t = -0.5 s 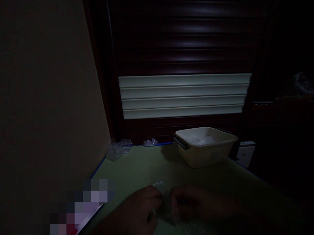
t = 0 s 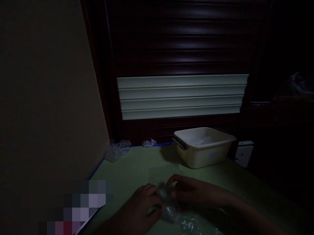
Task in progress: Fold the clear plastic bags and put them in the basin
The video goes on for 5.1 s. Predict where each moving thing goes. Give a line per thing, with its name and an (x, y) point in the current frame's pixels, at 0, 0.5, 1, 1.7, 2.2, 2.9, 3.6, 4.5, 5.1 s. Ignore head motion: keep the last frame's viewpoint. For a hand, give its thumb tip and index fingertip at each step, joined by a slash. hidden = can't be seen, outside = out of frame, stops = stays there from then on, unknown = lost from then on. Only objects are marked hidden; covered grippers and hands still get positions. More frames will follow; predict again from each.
left hand: (160, 212)/(165, 214) (162, 207)/(163, 206) (171, 228)/(166, 222) (169, 220)/(169, 216) (170, 226)/(170, 221) (165, 223)/(166, 223) (170, 234)/(168, 221) (168, 221)/(163, 225) (171, 226)/(164, 224)
right hand: (171, 196)/(167, 190) (175, 208)/(168, 188) (182, 194)/(175, 192) (181, 194)/(179, 201) (182, 198)/(181, 202) (184, 208)/(181, 213) (188, 233)/outside (182, 215)/(178, 216) (178, 205)/(169, 189)

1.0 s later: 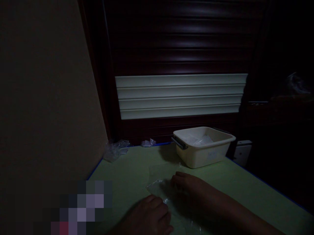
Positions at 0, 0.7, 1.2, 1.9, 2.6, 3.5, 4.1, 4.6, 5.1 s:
left hand: (171, 229)/(166, 223) (168, 221)/(168, 217) (169, 227)/(170, 222) (164, 224)/(165, 224) outside/(167, 222) (167, 222)/(162, 226) (170, 228)/(163, 225) outside/(168, 224) (173, 232)/(170, 220)
right hand: (181, 195)/(174, 193) (181, 195)/(178, 201) (182, 199)/(180, 203) (184, 209)/(180, 214) (187, 234)/outside (181, 216)/(177, 217) (178, 206)/(168, 190) (172, 198)/(169, 202) (172, 186)/(172, 193)

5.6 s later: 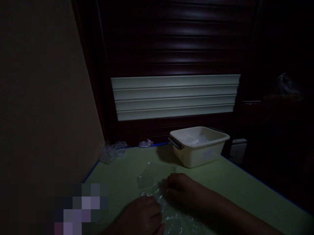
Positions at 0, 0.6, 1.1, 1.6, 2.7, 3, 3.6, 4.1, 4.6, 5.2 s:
left hand: (163, 224)/(159, 225) (161, 225)/(158, 225) (164, 229)/(161, 223) (164, 214)/(162, 220) (168, 224)/(163, 221) (164, 219)/(163, 222) (164, 222)/(161, 222) (168, 226)/(165, 221) (171, 227)/(164, 223) (166, 234)/(163, 224)
right hand: (172, 194)/(167, 196) outside (180, 223)/(177, 223) outside/(169, 224) (179, 231)/(177, 227) outside/(167, 216) (179, 212)/(172, 206) (181, 199)/(170, 190) (170, 203)/(166, 208) (177, 185)/(175, 191)

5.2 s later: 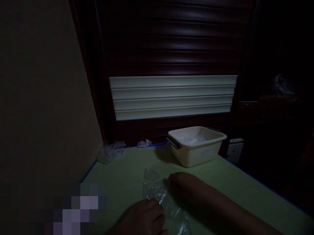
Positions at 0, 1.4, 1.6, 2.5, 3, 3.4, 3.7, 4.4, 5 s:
clear plastic bag: (165, 198) (162, 194) stops
left hand: (164, 233)/(161, 224) (157, 223)/(155, 224) (161, 225)/(158, 223) (162, 224)/(157, 224) (165, 226)/(156, 228) (167, 224)/(156, 232) (164, 218)/(157, 224) (160, 216)/(160, 207) (152, 208)/(151, 207)
right hand: (175, 185)/(173, 190) (182, 217)/(177, 222) (182, 214)/(177, 218) (174, 208)/(171, 210) (172, 200)/(164, 195) (171, 203)/(166, 204) (169, 204)/(165, 207) (181, 211)/(174, 203) (175, 183)/(174, 185)

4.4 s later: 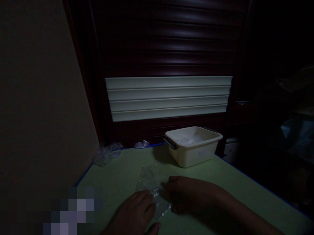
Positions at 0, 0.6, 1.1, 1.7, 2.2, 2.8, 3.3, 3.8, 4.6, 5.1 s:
clear plastic bag: (159, 195) (159, 196) (164, 205) (162, 205) (162, 206) (160, 204) (161, 209) (162, 207) (163, 210) (162, 207)
left hand: (157, 218)/(157, 209) (149, 211)/(148, 210) (147, 204)/(151, 201) (137, 186)/(141, 183) (138, 184)/(137, 175) (139, 188)/(140, 190) (135, 192)/(140, 193) (132, 197)/(142, 200) (131, 204)/(142, 209) (136, 193)/(143, 184)
right hand: (178, 213)/(171, 205) (172, 184)/(172, 187) (172, 194)/(172, 199) (170, 177)/(172, 180) (165, 171)/(171, 172) (167, 183)/(167, 174) (169, 182)/(170, 182) (173, 177)/(170, 182) (179, 192)/(171, 194) (169, 177)/(168, 181)

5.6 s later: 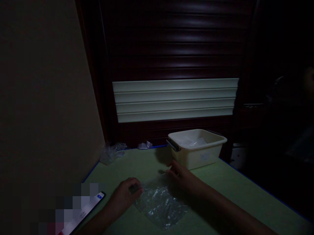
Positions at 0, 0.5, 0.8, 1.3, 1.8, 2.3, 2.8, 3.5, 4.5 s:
left hand: (142, 189)/(141, 191) (139, 194)/(142, 190) (138, 195)/(141, 196) (143, 199)/(144, 202) (141, 224)/(151, 216) (147, 218)/(146, 224) (146, 205)/(151, 191) (146, 201)/(145, 199) (142, 203)/(147, 205)
right hand: (168, 173)/(168, 170) (175, 185)/(173, 182) (175, 183)/(172, 183) (162, 200)/(154, 182) outside/(152, 195) (180, 197)/(179, 197) (179, 196)/(179, 190) (173, 185)/(175, 178) (180, 198)/(174, 190)

